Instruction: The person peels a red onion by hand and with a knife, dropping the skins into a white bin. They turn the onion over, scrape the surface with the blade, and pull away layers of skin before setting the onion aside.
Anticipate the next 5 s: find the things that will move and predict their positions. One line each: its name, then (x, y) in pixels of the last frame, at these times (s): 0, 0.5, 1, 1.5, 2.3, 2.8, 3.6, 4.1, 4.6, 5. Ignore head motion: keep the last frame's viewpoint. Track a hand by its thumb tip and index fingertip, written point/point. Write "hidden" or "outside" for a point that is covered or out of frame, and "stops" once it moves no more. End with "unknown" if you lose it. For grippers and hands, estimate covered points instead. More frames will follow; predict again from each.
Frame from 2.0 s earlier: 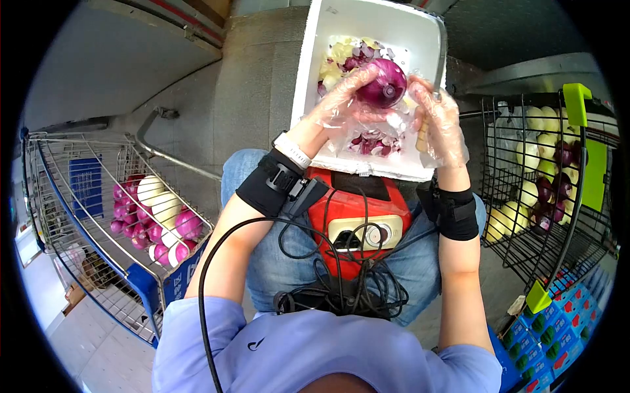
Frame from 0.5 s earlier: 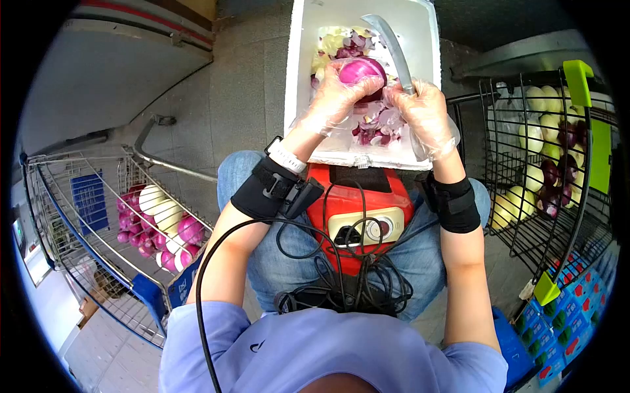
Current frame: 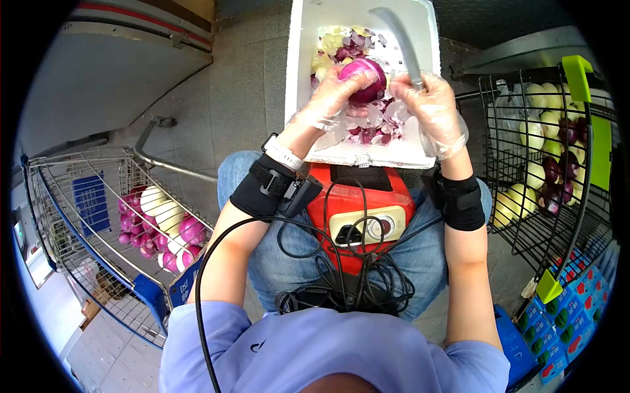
red onion: (362, 81) (364, 87) (367, 83) (363, 82) (373, 96) (371, 92) (364, 77) (359, 83) (355, 80) (356, 77)
curved knife with wooden handle: (411, 63) (383, 69) (398, 63) (412, 55) (425, 45) (452, 42) (391, 61) (376, 65) (372, 66) (381, 62)
left hand: (371, 74)/(371, 70) (371, 73)/(374, 74) (371, 73)/(374, 72) (363, 66)/(371, 71) (383, 93)/(372, 81) (358, 66)/(378, 71) (361, 67)/(372, 66) (372, 75)/(371, 71) (366, 70)/(365, 71) (364, 68)/(363, 67)
right hand: (394, 85)/(396, 83) (389, 90)/(393, 77) (394, 82)/(401, 70) (392, 77)/(394, 74) (410, 62)/(414, 62) (431, 58)/(434, 58) (378, 90)/(381, 68) (379, 91)/(382, 66) (377, 88)/(382, 66) (378, 82)/(384, 66)

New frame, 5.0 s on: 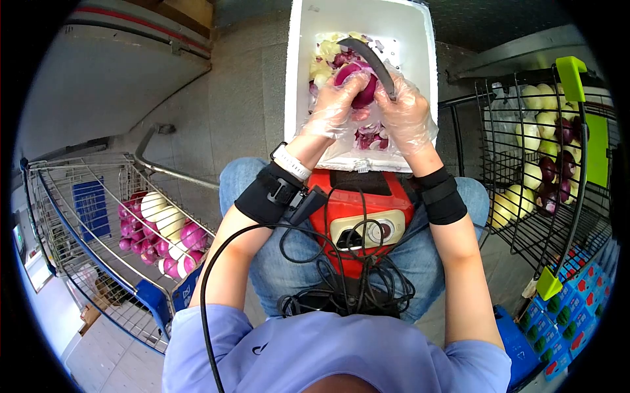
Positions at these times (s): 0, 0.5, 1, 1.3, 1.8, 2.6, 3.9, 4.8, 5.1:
red onion: (355, 84) (373, 82) (362, 74) (364, 81) (375, 89) (394, 83) hidden (412, 72) (393, 92)
curved knife with wooden handle: (379, 69) (445, 55) (425, 57) (387, 81) (436, 54) (421, 112) (402, 130) (428, 91) (409, 70)
left hand: (363, 75)/(362, 74) (364, 86)/(373, 65) (341, 60)/(365, 59) (349, 67)/(366, 65) (361, 79)/(377, 76) (372, 112)/(385, 100) (379, 119)/(379, 103) (370, 120)/(362, 101) (363, 115)/(363, 98)
right hand: (376, 89)/(383, 73) (420, 63)/(416, 66) (399, 74)/(400, 66) (388, 90)/(389, 66) (405, 71)/(404, 60) (410, 84)/(405, 79) (392, 90)/(374, 88) (413, 77)/(405, 73) (394, 85)/(400, 86)

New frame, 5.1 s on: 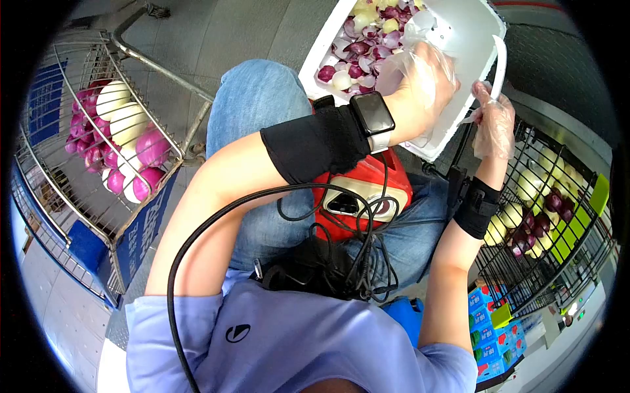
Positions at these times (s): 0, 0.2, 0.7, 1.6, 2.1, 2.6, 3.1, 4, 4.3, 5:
red onion: (470, 86) (451, 89) (402, 100) (484, 65) (497, 89) (495, 92) (498, 90) (492, 83) (487, 81) (481, 57)
curved knife with wooden handle: (498, 81) (483, 77) (503, 84) (547, 104) (543, 109) (539, 109) (545, 115) (527, 106) (540, 116) (500, 93)
left hand: (435, 88)/(443, 73) (430, 88)/(436, 71) (428, 120)/(436, 101) (492, 34)/(489, 48) (510, 66)/(505, 72) (509, 68)/(502, 70) (507, 64)/(503, 72) (503, 67)/(496, 56) (498, 70)/(489, 58) (478, 17)/(492, 49)
right hand: (478, 83)/(477, 85) (473, 92)/(471, 87) (436, 43)/(450, 8) (512, 99)/(523, 92) (514, 109)/(521, 105) (511, 106)/(512, 106) (510, 114)/(517, 109) (505, 115)/(519, 108) (509, 112)/(510, 115) (491, 115)/(499, 98)

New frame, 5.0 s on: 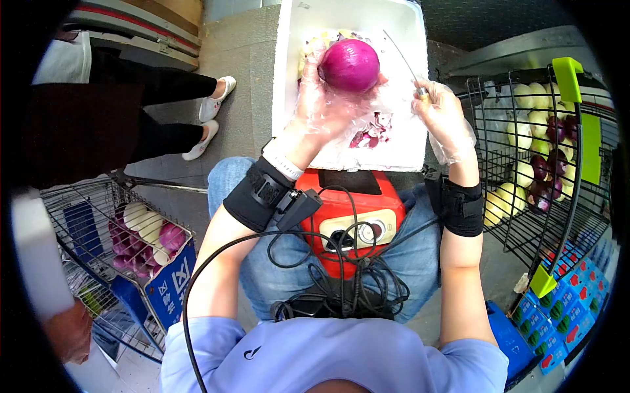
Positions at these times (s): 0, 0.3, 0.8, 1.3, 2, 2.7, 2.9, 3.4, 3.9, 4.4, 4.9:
red onion: (349, 67) (360, 68) (373, 79) (372, 76) (386, 92) (388, 92) (378, 80) (362, 62) (367, 74) (368, 88) (362, 94)
curved knife with wooden handle: (411, 75) (442, 55) (417, 62) (455, 56) (440, 63) (447, 59) (459, 62) (412, 51) (416, 57) (387, 74) (408, 65)
left hand: (316, 44)/(362, 50) (325, 47)/(369, 54) (361, 63)/(370, 60) (347, 49)/(383, 65) (358, 58)/(392, 72) (367, 66)/(388, 74) (351, 54)/(384, 65) (329, 43)/(368, 47) (361, 65)/(366, 53) (366, 73)/(377, 70) (364, 74)/(368, 72)
right hand: (415, 100)/(416, 80) (424, 75)/(426, 70) (401, 85)/(403, 81) (432, 72)/(425, 73) (416, 73)/(412, 68) (417, 74)/(419, 74) (429, 72)/(434, 68) (414, 85)/(414, 62) (400, 93)/(409, 96) (396, 93)/(400, 75) (415, 99)/(410, 87)

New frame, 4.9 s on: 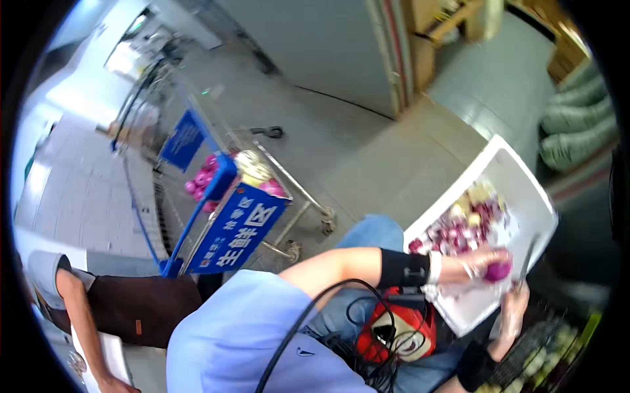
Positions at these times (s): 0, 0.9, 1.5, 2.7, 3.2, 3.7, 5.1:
red onion: (496, 266) (516, 255) (512, 272) (508, 272) (507, 266) (507, 272) (512, 240)
curved knife with wooden handle: (525, 267) (540, 265) (522, 269) (523, 268) (515, 265) (533, 284) (526, 264)
left hand: (508, 257)/(508, 257) (515, 261)/(522, 237) (508, 294)/(521, 253) (505, 292)/(517, 253) (503, 285)/(515, 248) (502, 291)/(515, 263) (513, 264)/(516, 218)
right hand: (510, 290)/(514, 281) (526, 289)/(525, 285) (511, 291)/(527, 284) (512, 294)/(524, 286) (510, 291)/(515, 290) (523, 287)/(524, 293) (523, 290)/(515, 296)

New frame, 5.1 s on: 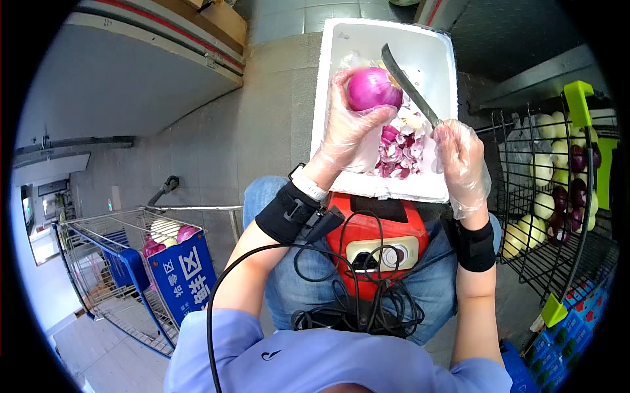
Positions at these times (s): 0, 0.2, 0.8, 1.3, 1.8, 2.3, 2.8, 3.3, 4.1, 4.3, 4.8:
red onion: (374, 92) (362, 86) (363, 88) (371, 93) (372, 93) (361, 90) (356, 84) (314, 64) (336, 126) (343, 124) (352, 132)
curved knife with wooden handle: (417, 99) (403, 102) (397, 103) (398, 100) (400, 101) (417, 93) (436, 90) (476, 96) (400, 159) (396, 151) (421, 149)
left hand: (395, 113)/(361, 69) (392, 113)/(351, 66) (392, 114)/(350, 68) (397, 119)/(356, 71) (395, 117)/(364, 71) (372, 111)/(354, 67) (348, 83)/(363, 70) (291, 63)/(322, 42) (355, 173)/(346, 83) (363, 170)/(355, 85) (350, 170)/(372, 91)
right hand: (439, 126)/(439, 139) (428, 130)/(433, 145) (424, 131)/(429, 148) (425, 129)/(427, 145) (426, 127)/(429, 142) (439, 125)/(437, 143) (445, 110)/(435, 130) (495, 152)/(487, 153) (429, 204)/(444, 192) (431, 190)/(442, 180) (455, 195)/(462, 189)

